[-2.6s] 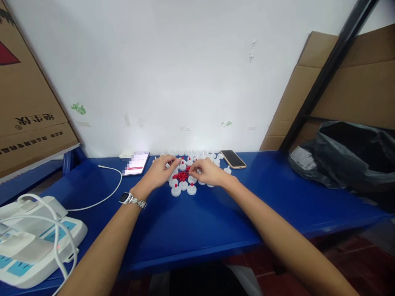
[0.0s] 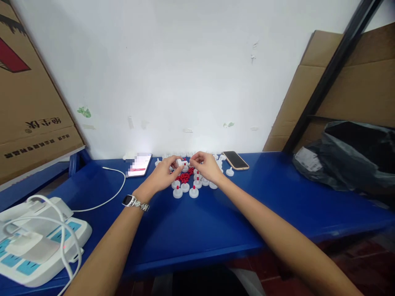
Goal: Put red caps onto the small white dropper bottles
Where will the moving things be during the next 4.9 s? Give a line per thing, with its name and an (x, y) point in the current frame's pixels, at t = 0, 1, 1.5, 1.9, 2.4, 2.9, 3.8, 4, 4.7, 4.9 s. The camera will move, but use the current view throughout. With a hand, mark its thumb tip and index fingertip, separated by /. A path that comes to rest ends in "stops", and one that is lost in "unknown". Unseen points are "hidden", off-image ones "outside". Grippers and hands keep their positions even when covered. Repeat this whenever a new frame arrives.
small white dropper bottle: (180, 163) (185, 162) (183, 160) (185, 160) (187, 172) (189, 177) hidden hidden hidden hidden
left hand: (184, 166)/(184, 161) (191, 165)/(190, 159) (189, 162)/(189, 156) (190, 163)/(192, 156) (180, 160)/(181, 160) (180, 160)/(180, 165) (172, 170)/(170, 174) (172, 170)/(171, 176) (179, 168)/(178, 163) (178, 169)/(178, 162)
right hand: (191, 161)/(190, 161) (190, 153)/(193, 158) (192, 151)/(194, 156) (192, 152)/(194, 164) (190, 168)/(191, 173) (191, 174)/(189, 178) (181, 162)/(181, 163) (172, 162)/(174, 161) (184, 164)/(185, 169) (189, 180)/(190, 181)

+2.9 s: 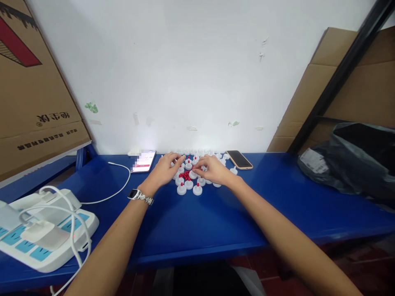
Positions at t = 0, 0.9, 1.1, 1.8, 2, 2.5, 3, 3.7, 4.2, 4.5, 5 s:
small white dropper bottle: hidden (173, 159) (177, 158) (180, 162) (179, 161) (181, 163) (188, 160) (191, 157) (192, 155) (191, 155) (189, 177)
small red cap: hidden hidden hidden hidden hidden (190, 173) (195, 157) (196, 156) (194, 163) (192, 168) (190, 174)
left hand: (185, 157)/(184, 162) (176, 167)/(174, 171) (176, 167)/(175, 172) (184, 165)/(182, 160) (182, 166)/(182, 159) (184, 167)/(183, 160) (191, 163)/(191, 159) (193, 161)/(195, 154) (195, 160)/(197, 151) (194, 162)/(193, 150) (186, 175)/(182, 178)
right hand: (195, 171)/(193, 175) (185, 159)/(185, 160) (176, 159)/(177, 158) (189, 161)/(189, 166) (193, 177)/(193, 178) (193, 177)/(193, 179) (195, 155)/(197, 157) (196, 151)/(201, 162) (197, 149)/(200, 161) (196, 149)/(200, 161) (193, 175)/(194, 178)

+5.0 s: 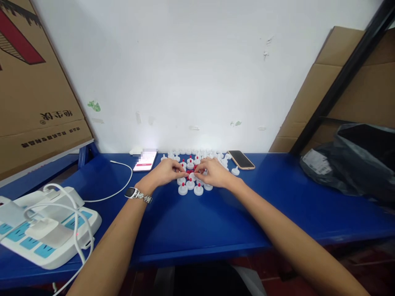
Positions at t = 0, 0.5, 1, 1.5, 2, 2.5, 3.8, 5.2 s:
small white dropper bottle: (177, 158) (177, 158) (175, 156) (181, 159) (182, 160) (184, 161) (187, 159) (188, 153)
small red cap: hidden hidden hidden hidden hidden (191, 170) (196, 160) (191, 150)
left hand: (189, 174)/(185, 177) (173, 156)/(172, 164) (174, 164)/(172, 165) (187, 161)/(185, 157) (188, 163)/(186, 159) (190, 163)/(188, 160) (193, 161)/(191, 163) (180, 154)/(182, 158)
right hand: (195, 174)/(196, 177) (190, 162)/(191, 165) (176, 152)/(178, 154) (192, 155)/(191, 162) (189, 175)/(194, 176) (188, 177)/(194, 174) (197, 164)/(195, 165) (193, 150)/(191, 153)

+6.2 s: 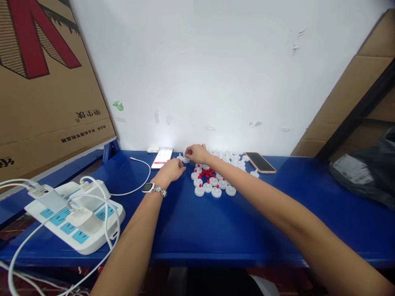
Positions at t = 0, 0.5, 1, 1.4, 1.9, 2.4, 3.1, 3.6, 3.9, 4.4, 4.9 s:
small white dropper bottle: (186, 160) (200, 161) (201, 160) (203, 158) (206, 159) (210, 157) (198, 152) (193, 167) (193, 167) hidden hidden
small white dropper bottle: hidden hidden hidden hidden hidden hidden hidden (186, 155) (186, 155) (192, 154) (200, 159)
small red cap: hidden hidden (207, 170) (214, 157) (213, 158) (208, 155) (202, 151) (193, 163) (193, 163) hidden hidden
left hand: (185, 169)/(183, 170) (204, 164)/(201, 160) (204, 164)/(203, 159) (207, 161)/(205, 157) (211, 162)/(208, 159) (213, 160)/(212, 156) (191, 151)/(192, 150) (184, 168)/(193, 163) (181, 168)/(185, 167) (197, 157)/(191, 149) (206, 162)/(202, 158)
right hand: (186, 155)/(186, 157) (209, 159)/(208, 162) (210, 174)/(211, 177) (214, 155)/(215, 158) (215, 155)/(215, 158) (217, 151)/(218, 163) (203, 150)/(203, 154) (192, 160)/(193, 163) (188, 152)/(189, 152) (195, 151)/(195, 153) (209, 173)/(210, 173)

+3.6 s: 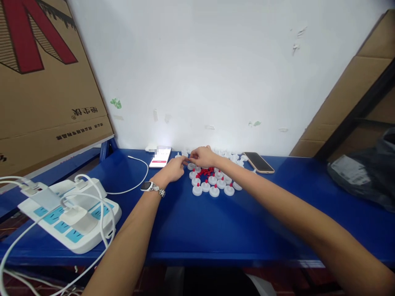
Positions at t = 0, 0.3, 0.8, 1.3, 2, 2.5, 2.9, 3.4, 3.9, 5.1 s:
small white dropper bottle: (185, 154) (184, 155) (190, 153) (198, 158) (201, 157) (204, 154) (208, 153) (209, 154) (195, 170) (190, 166)
small red cap: hidden hidden hidden (206, 171) (209, 158) (211, 154) hidden hidden hidden hidden
left hand: (182, 167)/(191, 162) (179, 167)/(183, 167) (195, 157)/(189, 148) (204, 162)/(200, 157) (206, 159)/(202, 157) (210, 156)/(206, 157) (214, 155)/(212, 156) (217, 157)/(216, 155) (196, 175)/(193, 171) (184, 162)/(178, 157)
right hand: (190, 159)/(191, 162) (186, 151)/(187, 151) (193, 150)/(194, 152) (207, 172)/(208, 173) (211, 158)/(210, 158) (214, 152)/(211, 156) (219, 149)/(221, 159) (217, 148)/(218, 159) (192, 163)/(195, 170) (183, 150)/(182, 150)

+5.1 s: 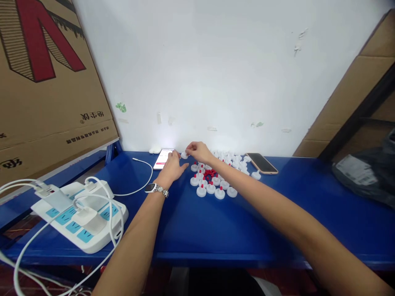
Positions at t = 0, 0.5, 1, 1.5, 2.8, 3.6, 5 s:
small white dropper bottle: (184, 155) (202, 158) (201, 158) (208, 159) (213, 151) (206, 168) hidden
small white dropper bottle: hidden hidden hidden hidden hidden (206, 153) (207, 163)
left hand: (188, 164)/(182, 159) (208, 162)/(205, 157) (206, 161)/(205, 157) (214, 161)/(211, 158) (215, 157)/(214, 146) (210, 167)/(209, 172) (213, 164)/(212, 160)
right hand: (187, 152)/(186, 152) (211, 162)/(213, 166) (211, 176)/(214, 177) (221, 154)/(222, 157) (218, 147)/(219, 159) (207, 151)/(208, 153) (216, 177)/(216, 177)

